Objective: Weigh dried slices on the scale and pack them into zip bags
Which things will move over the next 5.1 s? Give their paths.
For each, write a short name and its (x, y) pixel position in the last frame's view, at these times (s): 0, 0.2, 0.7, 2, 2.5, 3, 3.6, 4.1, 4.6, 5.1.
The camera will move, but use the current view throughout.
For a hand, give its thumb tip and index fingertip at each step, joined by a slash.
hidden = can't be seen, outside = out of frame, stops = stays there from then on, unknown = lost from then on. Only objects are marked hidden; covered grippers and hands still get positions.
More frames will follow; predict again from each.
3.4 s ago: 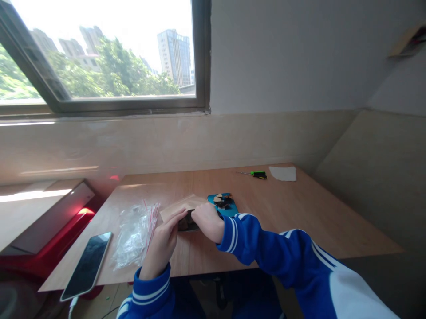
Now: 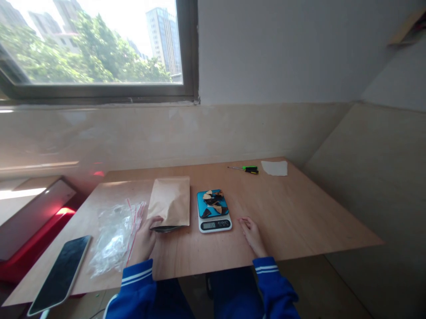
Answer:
clear zip bag with red seal: hidden hidden (120, 234) (195, 216) (178, 221) (189, 229) (195, 225) (198, 233) (192, 230) (196, 223)
handful of dried slices: (214, 207) (214, 207) (214, 207) (214, 207) (214, 207) (217, 207) (210, 231) (197, 234) (190, 235) (194, 228)
left hand: (153, 227)/(159, 220) (138, 229)/(137, 221) (123, 237)/(123, 236) (189, 225)/(187, 229) (170, 222)/(168, 232) (183, 226)/(185, 213) (188, 225)/(189, 212) (188, 223)/(186, 231) (180, 224)/(177, 233) (185, 214)/(183, 223)
right hand: (239, 218)/(240, 221) (239, 218)/(239, 221) (239, 218)/(239, 221) (206, 212)/(201, 217) (217, 211)/(212, 201) (219, 208)/(213, 206) (211, 224)/(204, 227) (210, 209)/(203, 205) (206, 199)/(206, 191) (219, 193)/(215, 189)

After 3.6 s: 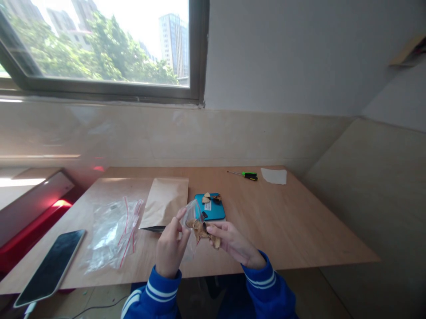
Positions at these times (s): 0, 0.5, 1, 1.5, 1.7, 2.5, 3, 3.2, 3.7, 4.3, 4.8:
clear zip bag with red seal: (190, 227) (193, 234) (187, 231) (191, 225) (193, 226) (184, 227) (189, 230) (192, 233) (201, 249) (204, 223) (210, 222)
handful of dried slices: (205, 233) (192, 236) (184, 236) (190, 230) (192, 229) (184, 229) (190, 234) (193, 238) (206, 257) (201, 230) (206, 226)
few dried slices: (212, 198) (212, 198) (208, 199) (217, 196) (211, 204) (186, 224) hidden hidden hidden hidden hidden
left hand: (184, 226)/(186, 213) (183, 224)/(181, 232) (176, 224)/(172, 234) (181, 215)/(178, 223) (184, 215)/(181, 223) (171, 215)/(166, 226) (177, 215)/(170, 226) (181, 216)/(173, 226) (183, 222)/(184, 232) (181, 216)/(179, 220) (187, 211)/(187, 212)
right hand: (206, 227)/(200, 229) (206, 211)/(200, 207) (203, 202)/(203, 193) (216, 196)/(213, 192) (211, 205)/(205, 200) (204, 219)/(199, 218) (217, 204)/(210, 199) (215, 215)/(210, 207) (221, 217)/(218, 221) (237, 205)/(230, 210) (241, 211)/(233, 217)

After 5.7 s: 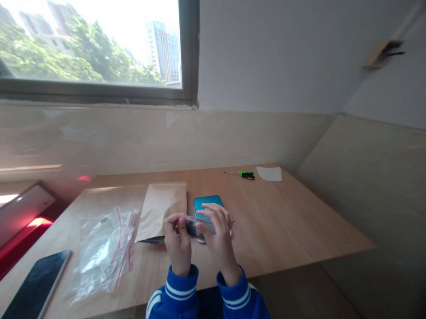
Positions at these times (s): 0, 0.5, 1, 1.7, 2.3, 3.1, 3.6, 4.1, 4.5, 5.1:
clear zip bag with red seal: (198, 229) (184, 232) (201, 237) (206, 255) (203, 258) (198, 257) (201, 255) (207, 240) (248, 216) (261, 225)
handful of dried slices: hidden hidden hidden hidden hidden (195, 265) (196, 265) (205, 250) (240, 222) (256, 231)
left hand: (182, 219)/(181, 218) (181, 223)/(181, 222) (192, 229)/(192, 226) (198, 241)/(198, 241) (192, 244)/(190, 242) (179, 245)/(178, 245) (170, 241)/(174, 246) (175, 235)/(183, 230) (156, 244)/(158, 225) (154, 235)/(157, 229)
right hand: (201, 219)/(201, 213) (189, 218)/(189, 224) (198, 218)/(194, 228) (206, 233)/(202, 243) (206, 237)/(202, 244) (214, 238)/(207, 241) (219, 232)/(208, 232) (221, 241)/(218, 234) (259, 223)/(259, 223) (232, 223)/(226, 218)

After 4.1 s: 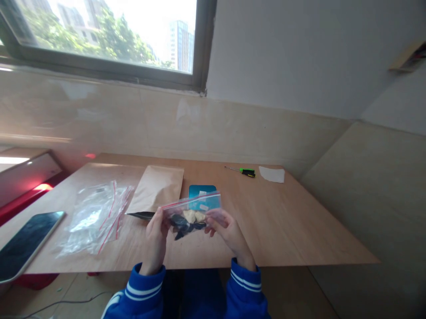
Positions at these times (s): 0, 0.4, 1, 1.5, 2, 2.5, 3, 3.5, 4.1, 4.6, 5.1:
brown kraft paper pouch: (158, 190) (158, 190) (159, 192) (170, 194) (171, 198) (170, 198) (168, 202) (165, 205) (166, 204) (168, 203) (167, 199)
clear zip bag with red seal: (192, 215) (240, 206) (251, 214) stops
handful of dried slices: (188, 222) (231, 210) (243, 215) stops
handful of dark dried slices: hidden hidden hidden hidden hidden (178, 218) (202, 214) (204, 195) (209, 198) (208, 203) (208, 203)
left hand: (162, 207)/(171, 207) (144, 217)/(148, 201) (143, 208)/(147, 204) (166, 213)/(170, 206) (169, 221)/(172, 218) (164, 218)/(165, 216) (157, 217)/(157, 215) (150, 220)/(151, 220) (152, 220)/(153, 220) (158, 218)/(158, 219) (158, 221)/(153, 226)
right hand: (207, 221)/(206, 216) (251, 213)/(251, 216) (222, 207)/(217, 204) (174, 215)/(170, 203) (174, 214)/(168, 206) (178, 218)/(173, 211) (202, 215)/(201, 208) (202, 193)/(200, 188) (206, 199)/(209, 193) (189, 218)/(177, 219) (153, 215)/(150, 207)

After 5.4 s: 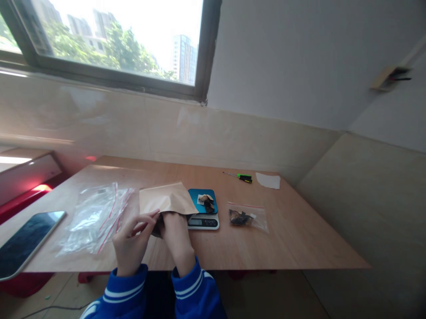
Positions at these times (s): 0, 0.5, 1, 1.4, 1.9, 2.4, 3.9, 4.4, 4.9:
brown kraft paper pouch: (167, 201) (165, 202) (163, 207) (162, 209) (161, 209) (161, 207) stops
handful of pale dried slices: hidden (168, 227) (198, 204) (202, 200) (195, 202) stops
left hand: (156, 221)/(152, 224) (152, 217)/(149, 221) (147, 216)/(142, 219) (144, 216)/(140, 220) (142, 218)/(138, 222) (145, 217)/(141, 222) (149, 221)/(148, 229) (147, 220)/(143, 228) (145, 221)/(143, 226)
right hand: (160, 217)/(156, 213) (174, 229)/(159, 225) (199, 208)/(198, 203) (204, 202)/(199, 198) (199, 210)/(194, 199) (182, 226)/(165, 231) (150, 216)/(145, 219) (152, 216)/(146, 211) (156, 226)/(142, 225)

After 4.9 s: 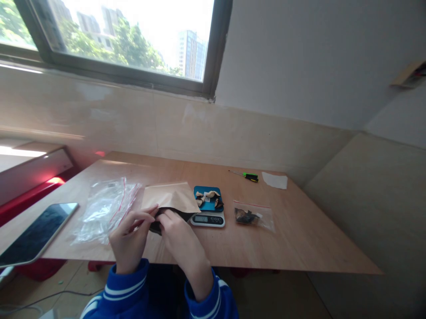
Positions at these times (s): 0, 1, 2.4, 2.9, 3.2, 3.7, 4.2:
brown kraft paper pouch: (170, 200) (171, 200) (164, 208) (164, 209) (165, 206) (166, 200) (164, 200)
dried slice: hidden hidden (218, 200) (210, 205) stops
left hand: (155, 215)/(152, 220) (159, 215)/(156, 222) (145, 212)/(140, 220) (146, 213)/(141, 221) (148, 213)/(145, 218) (150, 221)/(148, 218) (125, 221)/(119, 216)
right hand: (165, 220)/(151, 219) (168, 220)/(163, 217) (220, 203)/(221, 200) (208, 207)/(204, 201) (218, 206)/(212, 201) (227, 207)/(222, 204) (230, 208)/(225, 205)

